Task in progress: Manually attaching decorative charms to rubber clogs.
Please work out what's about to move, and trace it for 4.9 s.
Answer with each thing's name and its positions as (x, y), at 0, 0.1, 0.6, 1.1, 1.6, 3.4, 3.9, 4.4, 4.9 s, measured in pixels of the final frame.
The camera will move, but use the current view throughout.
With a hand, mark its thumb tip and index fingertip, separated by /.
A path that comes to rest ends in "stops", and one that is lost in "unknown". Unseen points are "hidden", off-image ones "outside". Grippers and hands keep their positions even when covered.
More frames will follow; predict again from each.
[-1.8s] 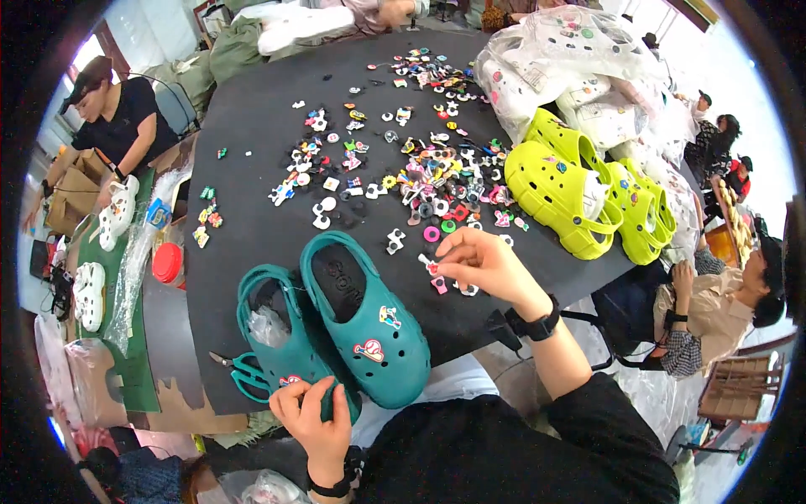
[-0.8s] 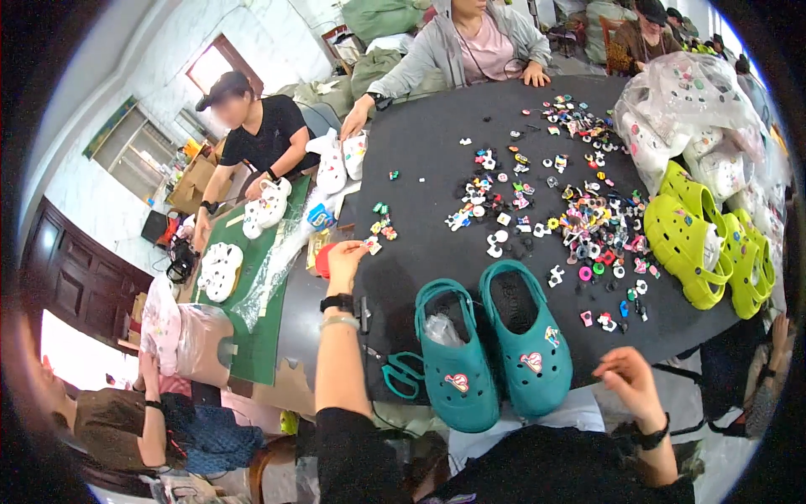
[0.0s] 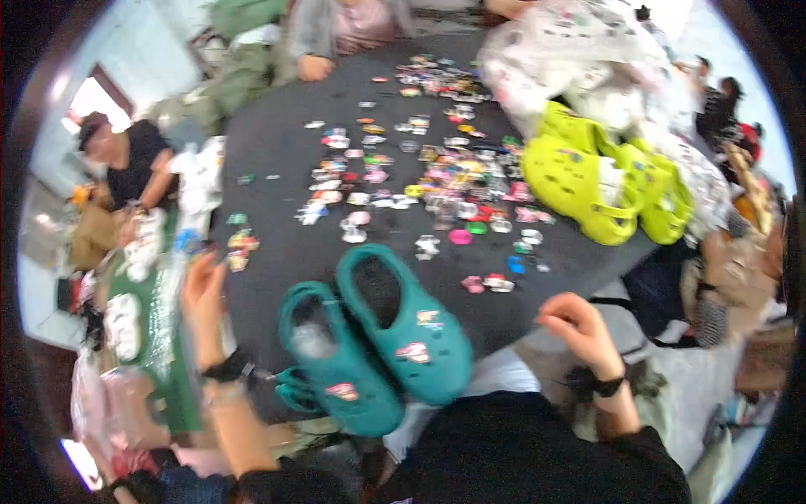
left hand: (223, 270)/(217, 258) (219, 335)/(207, 319) (392, 407)/(376, 388) (383, 396)/(373, 380) (375, 400)/(366, 385) (375, 398)/(374, 388) stops
right hand: (548, 323)/(545, 314) (544, 311)/(541, 303) (478, 218)/(475, 208) (474, 224)/(472, 212) (499, 227)/(492, 210) (464, 241)/(457, 226) (481, 207)/(474, 201) (450, 177)/(422, 162) (451, 166)/(437, 157)

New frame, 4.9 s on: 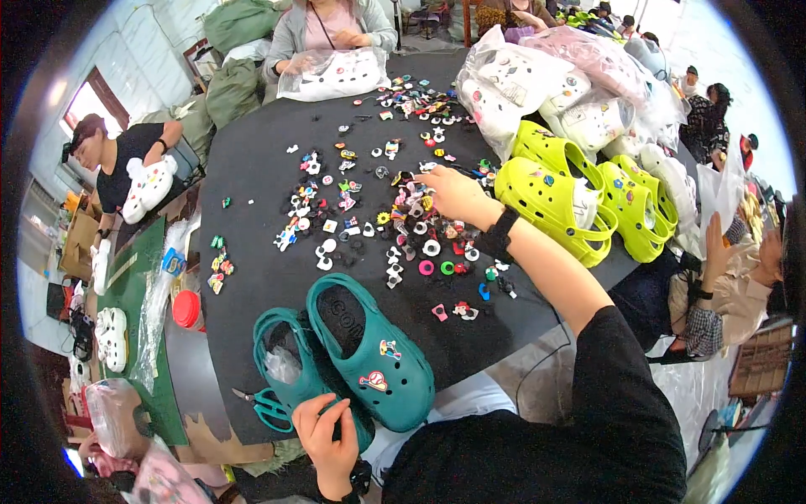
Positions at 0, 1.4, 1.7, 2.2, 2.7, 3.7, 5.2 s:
red and white mouse charm: (465, 311) (465, 311) (465, 311) (465, 311) (465, 311) (465, 311) (461, 374)
pink and white charm: hidden (408, 217) (399, 302) (376, 475) (305, 422) (399, 444) hidden
left hand: (346, 413)/(344, 405) (350, 411)/(348, 404) (343, 413)/(336, 406) (386, 479)/(371, 473) (299, 427)/(296, 422) (392, 450)/(383, 445) (358, 446)/(355, 440)
right hand: (433, 193)/(419, 183) (415, 218)/(421, 218) (415, 299)/(408, 301) (391, 477)/(391, 471) (396, 422)/(390, 419) (406, 452)/(396, 440) (467, 380)/(458, 361)

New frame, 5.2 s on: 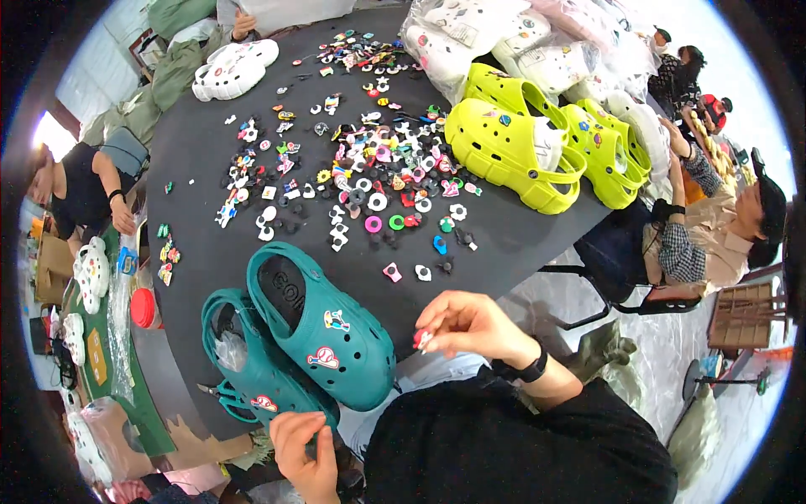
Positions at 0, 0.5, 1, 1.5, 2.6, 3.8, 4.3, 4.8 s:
red and white mouse charm: (422, 340) (358, 417) (344, 428) (341, 427) (340, 423) (255, 399) (250, 392) (363, 433)
left hand: (324, 429)/(319, 423) (361, 425)/(341, 406) (342, 438)/(332, 425) (335, 435)/(331, 422) (323, 433)/(330, 414) (252, 403)/(245, 396) (246, 394)/(242, 388) (359, 436)/(347, 434)
right hand: (429, 347)/(418, 325) (374, 421)/(349, 404) (359, 424)/(328, 412) (355, 420)/(336, 403) (357, 423)/(338, 406) (360, 415)/(344, 410) (355, 418)/(339, 414) (374, 449)/(350, 427)

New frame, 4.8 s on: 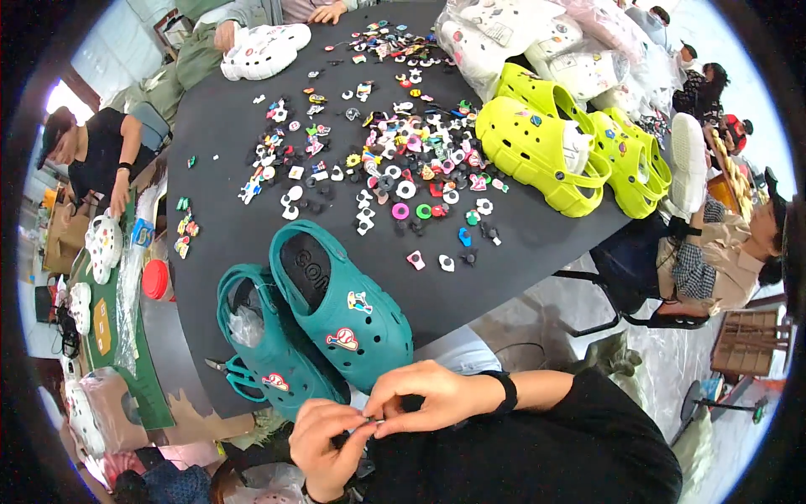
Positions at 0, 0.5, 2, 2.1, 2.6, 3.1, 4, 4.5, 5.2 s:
pair of teal clogs: (312, 320) (312, 320) (312, 320) (312, 320) (312, 320) (312, 320) (312, 320) (312, 320) (306, 339)
white, blue and red charm: (446, 262) (446, 264) (287, 420) (291, 412) (278, 398) (265, 372) hidden hidden hidden
left hand: (368, 424)/(357, 421) (304, 419)/(306, 414) (289, 422)/(278, 416) (292, 413)/(284, 407) (279, 396)/(272, 392) (261, 375)/(254, 368) (264, 379)/(254, 345) (266, 375)/(256, 342) (312, 341)/(303, 316)
right hand: (384, 438)/(362, 414) (450, 265)/(443, 239) (374, 404)/(367, 397) (375, 405)/(367, 399) (377, 404)/(372, 399) (377, 404)/(371, 399) (370, 405)/(361, 397) (370, 392)/(360, 387) (406, 369)/(404, 369)

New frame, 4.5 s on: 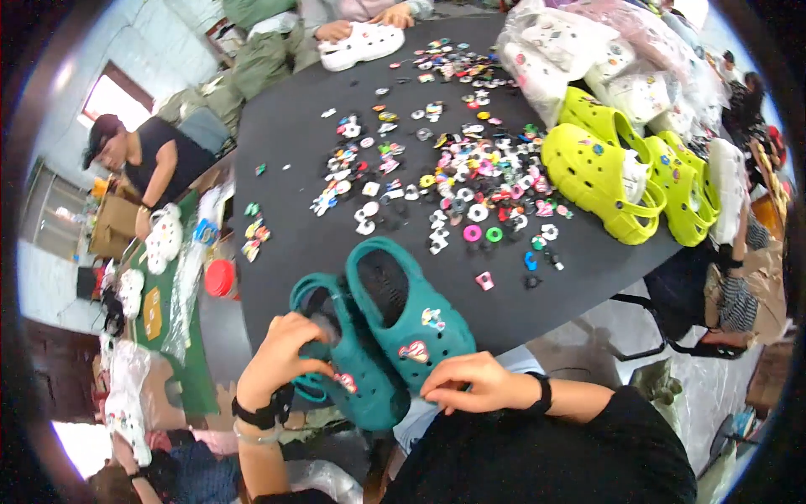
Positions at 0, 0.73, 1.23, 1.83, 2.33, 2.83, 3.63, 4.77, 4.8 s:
pair of teal clogs: (382, 331) (384, 339) (226, 367) hidden hidden hidden (194, 399) stops
pair of lime green clogs: (602, 165) (602, 165) (602, 165) (602, 165) (602, 164) (602, 163) (400, 351) (378, 344) (377, 342)
left hand: (331, 376)/(325, 345) (385, 349)/(378, 325) (187, 393)/(189, 386) unknown
right hand: (434, 399)/(424, 394) (468, 381)/(466, 381) (516, 316)/(514, 318) (528, 314)/(526, 306) (622, 178)/(627, 141) (626, 181)/(623, 165) (420, 346)/(394, 356) (426, 329)/(410, 261) (423, 328)/(407, 261)

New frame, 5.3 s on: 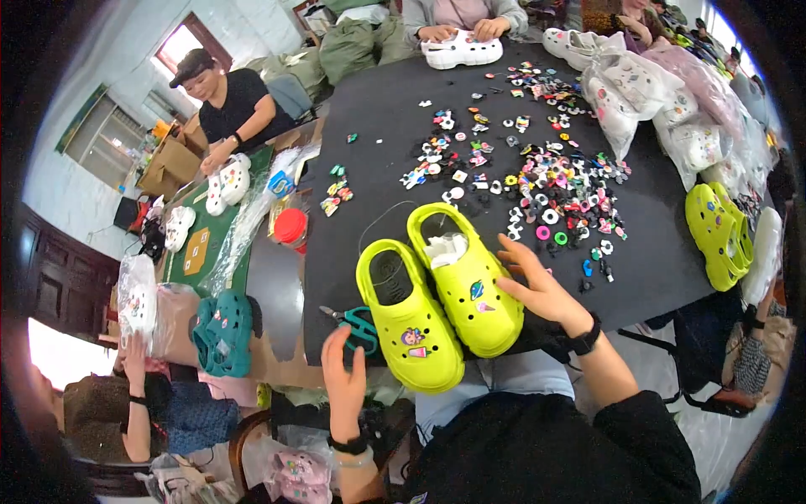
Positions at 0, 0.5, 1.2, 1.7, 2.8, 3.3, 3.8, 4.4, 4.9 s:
teal-handled scissors: (354, 325) (347, 339) (460, 315) (558, 279) (514, 259) (516, 257) (513, 257) (490, 247) (500, 238)
left hand: (361, 353)/(349, 329) (338, 353)/(335, 323) (447, 335)/(472, 301) (418, 233)/(408, 224) (444, 234)/(436, 228) (448, 231)/(441, 223) (446, 223)/(439, 220) (423, 209)/(418, 206) (408, 203)/(406, 203)
right hand: (499, 285)/(502, 238) (508, 335)/(499, 289) (475, 344)/(479, 307) (536, 311)/(554, 250) (503, 281)/(518, 234) (510, 273)/(518, 237) (505, 273)/(517, 236) (488, 253)/(503, 226) (498, 248)/(507, 216)

